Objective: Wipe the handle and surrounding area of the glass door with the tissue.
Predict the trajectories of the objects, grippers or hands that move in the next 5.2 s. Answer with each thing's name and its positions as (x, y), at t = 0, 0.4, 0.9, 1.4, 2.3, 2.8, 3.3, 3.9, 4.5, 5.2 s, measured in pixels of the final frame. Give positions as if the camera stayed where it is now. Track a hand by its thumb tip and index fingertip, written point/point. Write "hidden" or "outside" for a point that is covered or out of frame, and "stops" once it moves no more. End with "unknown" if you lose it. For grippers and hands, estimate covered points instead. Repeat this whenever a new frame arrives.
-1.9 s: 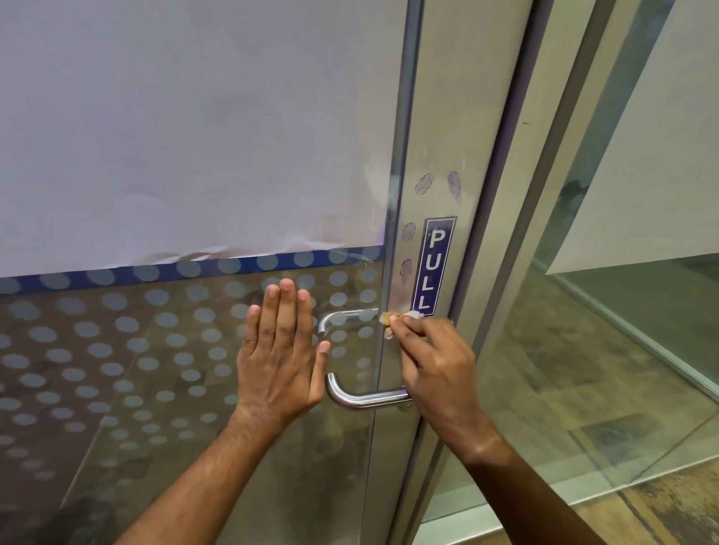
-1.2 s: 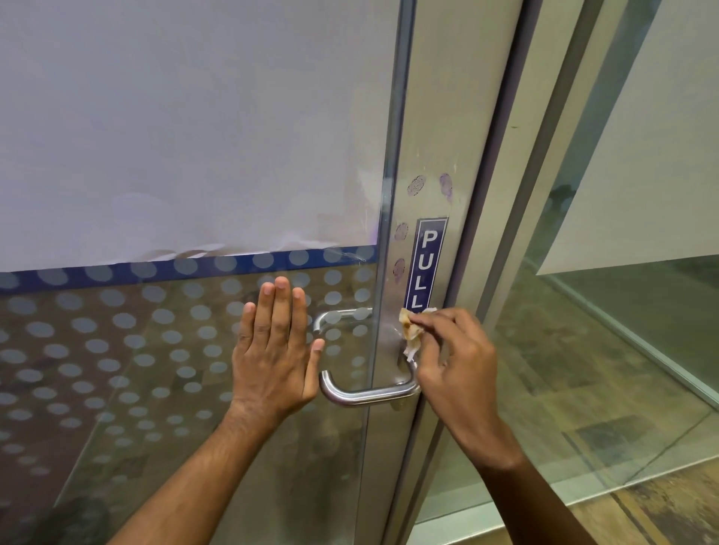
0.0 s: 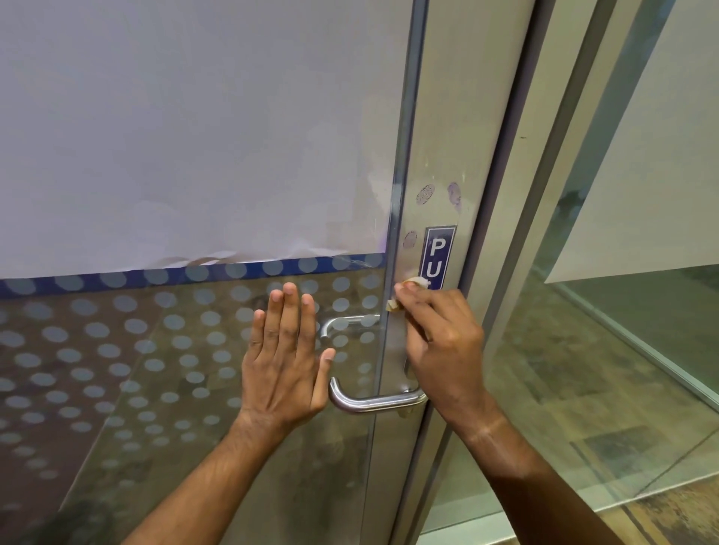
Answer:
crumpled stained tissue: (404, 290) (401, 292) (393, 316) (397, 320) (400, 303) (414, 242) (414, 238) (413, 300) (473, 223) (446, 225)
left hand: (328, 343)/(303, 287) (344, 307)/(314, 245) (345, 306)/(318, 248) (351, 304)/(319, 248) stops
right hand: (408, 308)/(407, 285) (409, 305)/(411, 281) (402, 327)/(401, 298) (409, 322)/(408, 302) (413, 304)/(413, 280) (438, 245)/(430, 218) (436, 242)/(426, 216) (430, 315)/(409, 305) (457, 220)/(469, 192) (461, 221)/(457, 194)

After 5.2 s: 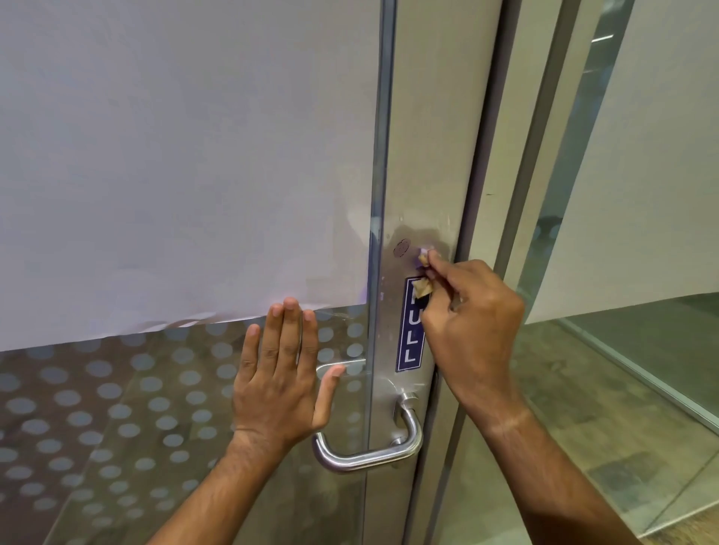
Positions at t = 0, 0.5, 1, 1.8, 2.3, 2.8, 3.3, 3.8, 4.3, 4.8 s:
crumpled stained tissue: (424, 275) (425, 252) (405, 286) (400, 292) (429, 271) (434, 261) (407, 248) (403, 249) (399, 249) (395, 249)
right hand: (438, 272)/(432, 247) (439, 249)/(438, 228) (421, 286)/(408, 260) (416, 307)/(397, 289) (444, 269)/(431, 249) (422, 262)/(431, 243) (432, 265)/(423, 236) (417, 277)/(413, 231) (407, 296)/(402, 241) (427, 283)/(405, 243)

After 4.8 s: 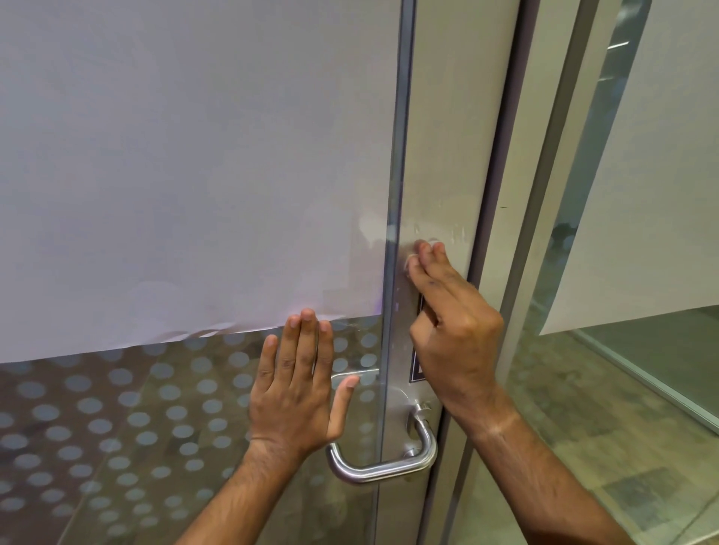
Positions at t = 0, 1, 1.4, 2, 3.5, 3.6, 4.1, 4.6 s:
crumpled stained tissue: (410, 261) (406, 253) (419, 229) (401, 353) (441, 339) (444, 309) (391, 389) (399, 356)
right hand: (442, 294)/(421, 255) (425, 274)/(419, 246) (432, 245)/(426, 226) (410, 360)/(391, 356) (440, 335)/(451, 316) (445, 307)/(454, 288) (395, 401)/(390, 388) (404, 370)/(402, 352)

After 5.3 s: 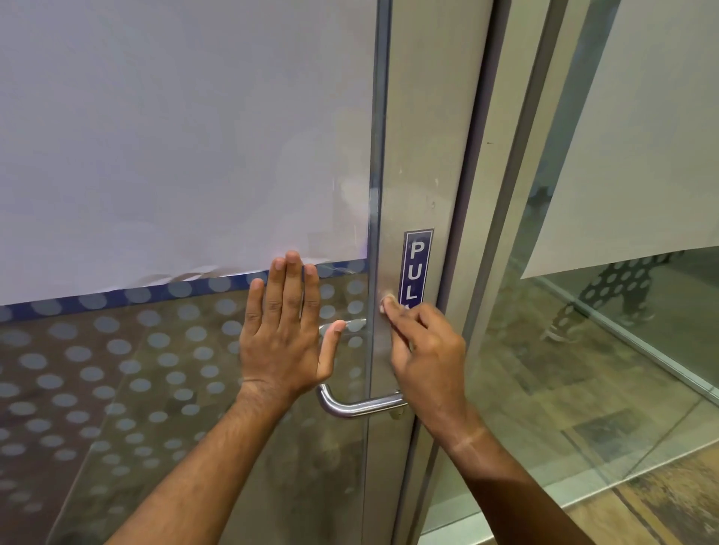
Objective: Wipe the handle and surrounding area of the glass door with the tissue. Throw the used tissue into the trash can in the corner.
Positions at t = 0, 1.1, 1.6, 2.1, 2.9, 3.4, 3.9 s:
crumpled stained tissue: (386, 302) (401, 331) (198, 414) outside outside outside outside
left hand: (338, 310)/(302, 256) (322, 339)/(284, 274) (139, 472)/(46, 407) outside outside outside outside
right hand: (390, 323)/(391, 295) (407, 334)/(407, 311) (232, 412)/(203, 380) outside unknown

